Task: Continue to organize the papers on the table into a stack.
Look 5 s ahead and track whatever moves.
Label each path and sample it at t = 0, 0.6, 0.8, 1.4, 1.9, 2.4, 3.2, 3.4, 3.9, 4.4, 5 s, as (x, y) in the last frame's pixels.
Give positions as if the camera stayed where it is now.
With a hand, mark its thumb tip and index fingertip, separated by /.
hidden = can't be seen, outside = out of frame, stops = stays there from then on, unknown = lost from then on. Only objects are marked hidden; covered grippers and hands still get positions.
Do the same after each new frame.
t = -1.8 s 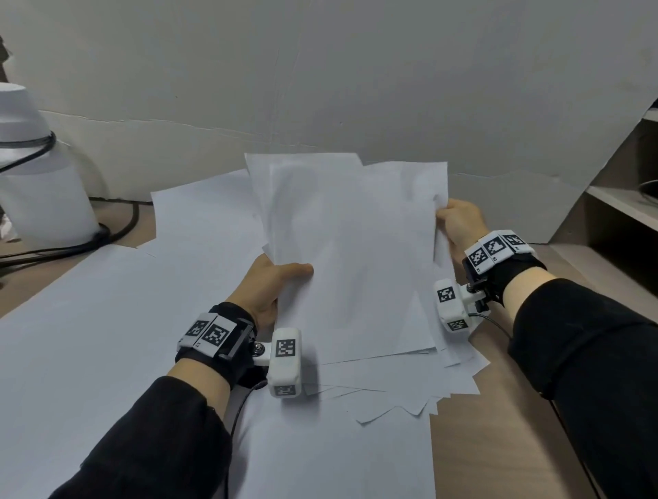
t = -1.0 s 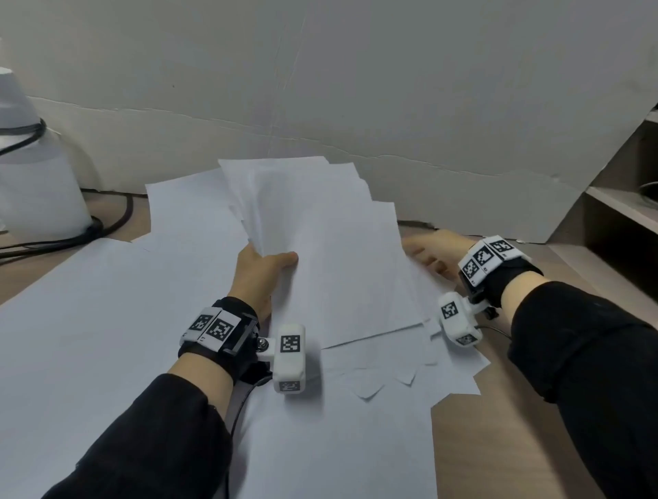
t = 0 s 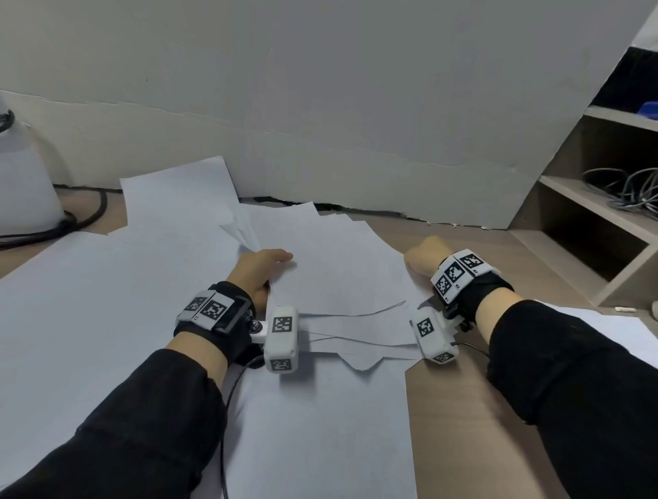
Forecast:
stack of white paper sheets: (334, 273) (329, 270) (333, 241) (339, 208) (343, 167) (342, 94) (352, 146) (348, 124) (337, 148) stops
left hand: (293, 260)/(291, 261) (282, 267)/(283, 251) (295, 249)/(297, 235) (304, 233)/(304, 221) (291, 199)/(288, 180) (281, 141)/(277, 124) (319, 146)/(314, 123) (305, 112)/(300, 101) (312, 148)/(300, 142) (307, 141)/(285, 123) (301, 154)/(295, 141)
right hand: (415, 257)/(418, 259) (395, 272)/(394, 280) (386, 250)/(401, 259) (408, 204)/(408, 181) (399, 207)/(409, 191) (406, 146)/(405, 170) (391, 164)/(396, 148) (394, 147)/(400, 149) (363, 178)/(378, 171) (376, 170)/(388, 162) (369, 173)/(381, 162)

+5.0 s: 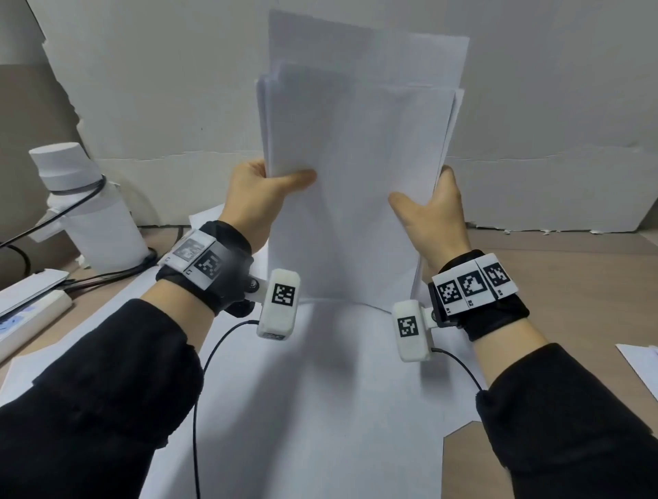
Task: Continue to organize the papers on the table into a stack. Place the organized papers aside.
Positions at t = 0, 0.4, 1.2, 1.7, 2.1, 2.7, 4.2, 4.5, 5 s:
stack of white paper sheets: (355, 170) (259, 112) (308, 236) (312, 235) (302, 222) (309, 234) (311, 221) (302, 224) (336, 158)
left hand: (315, 181)/(310, 168) (240, 137)/(228, 135) (240, 248)/(234, 223) (276, 224)/(258, 206) (256, 210)/(228, 186) (252, 201)/(217, 166) (253, 235)/(250, 215) (257, 253)/(260, 235) (288, 191)/(298, 204)
right hand: (396, 191)/(412, 175) (382, 201)/(388, 198) (396, 228)/(401, 219) (399, 224)/(402, 208) (397, 195)/(417, 161) (401, 198)/(441, 167) (396, 231)/(394, 219) (395, 235)/(389, 234) (460, 198)/(471, 199)

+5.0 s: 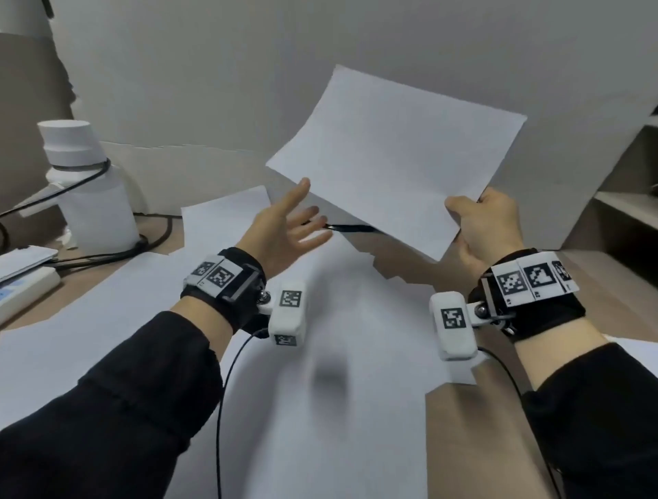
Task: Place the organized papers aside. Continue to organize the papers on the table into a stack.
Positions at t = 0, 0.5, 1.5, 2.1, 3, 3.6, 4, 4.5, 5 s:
stack of white paper sheets: (399, 159) (606, 291) outside outside stops
fanned bunch of white paper sheets: hidden hidden hidden hidden hidden (445, 286) (516, 245) (551, 280) outside
spread of loose white paper sheets: (278, 355) (278, 355) (278, 355) (278, 355) (376, 389) (361, 426) (332, 440) stops
left hand: (312, 187)/(312, 200) (439, 270)/(440, 234) (626, 377)/(604, 374) (293, 269)/(277, 262) (365, 309)/(344, 295) (354, 365)/(335, 306) (328, 346)/(302, 302) (371, 322)/(348, 283) (418, 371)/(394, 308)
right hand: (446, 206)/(455, 207) outside outside (467, 329)/(475, 336) (459, 359)/(493, 349) (519, 300)/(531, 310) (618, 250)/(616, 242) (652, 286)/outside outside

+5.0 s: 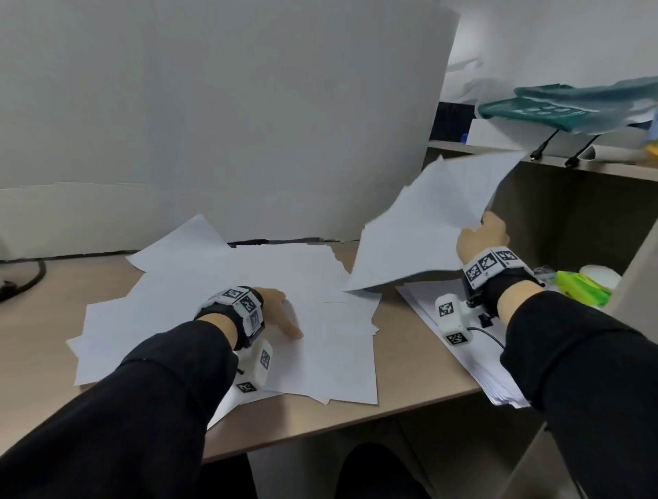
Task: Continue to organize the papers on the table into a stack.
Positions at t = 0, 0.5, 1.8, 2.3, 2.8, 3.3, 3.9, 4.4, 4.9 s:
fanned bunch of white paper sheets: (432, 221) (329, 187) (224, 268) (227, 271) (240, 275) (253, 272) (281, 264) (278, 296) (273, 299)
left hand: (303, 330)/(283, 293) (299, 218)/(307, 228) (216, 287)/(214, 285) (214, 292)/(209, 292) (218, 294)/(222, 288) (235, 279)/(244, 268) (223, 283)/(228, 286) (218, 288)/(224, 288) (220, 270)/(223, 272)
right hand: (474, 234)/(468, 225) (382, 231)/(386, 222) (330, 287)/(345, 285) (361, 253)/(364, 255) (388, 162)/(381, 160) (399, 154)/(396, 159) (336, 270)/(338, 265) (343, 274)/(345, 270) (328, 289)/(322, 280)

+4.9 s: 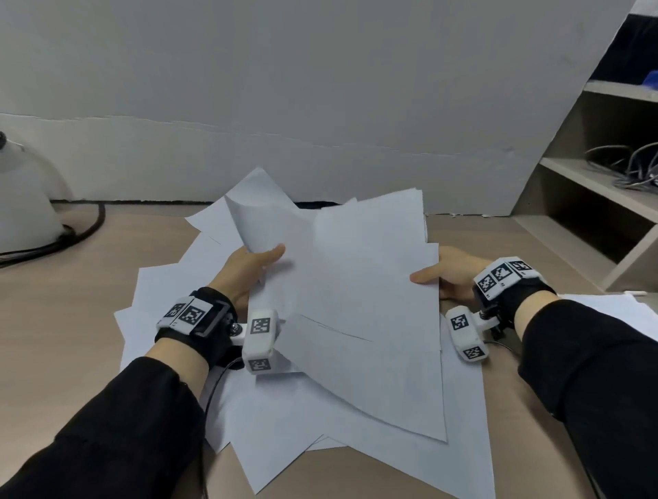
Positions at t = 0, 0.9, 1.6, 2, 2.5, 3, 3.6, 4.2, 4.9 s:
fanned bunch of white paper sheets: (344, 288) (322, 267) (322, 251) (322, 240) (324, 249) (318, 278) (311, 262) (306, 279) (304, 247)
left hand: (285, 248)/(288, 248) (279, 246)/(284, 238) (267, 252)/(264, 232) (265, 247)/(272, 235) (262, 234)/(270, 239) (256, 265)/(254, 249) (255, 254)/(253, 244) (256, 251)/(256, 248) (257, 251)/(261, 252)
right hand: (413, 284)/(405, 270) (390, 219)/(386, 214) (412, 245)/(425, 258) (422, 230)/(426, 238) (397, 218)/(394, 215) (391, 264)/(395, 257) (399, 234)/(407, 241) (359, 255)/(364, 252) (374, 175)/(378, 189)

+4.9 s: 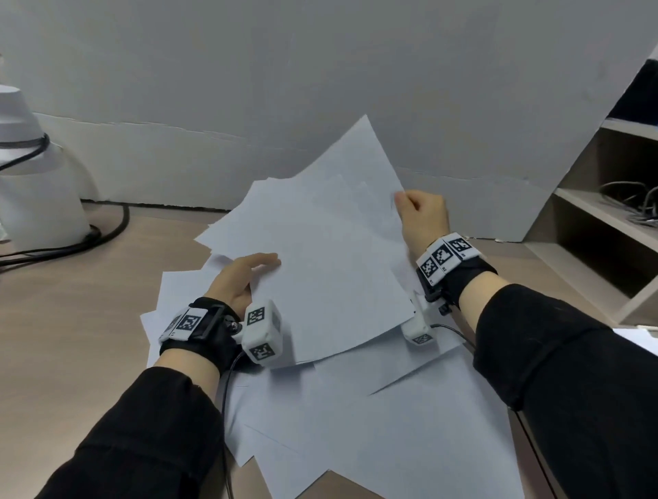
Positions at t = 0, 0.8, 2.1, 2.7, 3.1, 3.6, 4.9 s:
fanned bunch of white paper sheets: (329, 262) (334, 295) (334, 290) (324, 288) (325, 250) (324, 249) (329, 289)
left hand: (282, 264)/(285, 265) (231, 222)/(284, 239) (299, 282)/(298, 272) (281, 280)/(283, 254) (278, 254)/(270, 230) (273, 255)/(270, 241) (279, 289)/(281, 275)
right hand: (401, 197)/(406, 212) (398, 267)/(380, 264) (280, 150)/(269, 145) (355, 179)/(366, 158) (392, 228)/(398, 243) (414, 186)/(417, 197) (397, 281)/(369, 279)

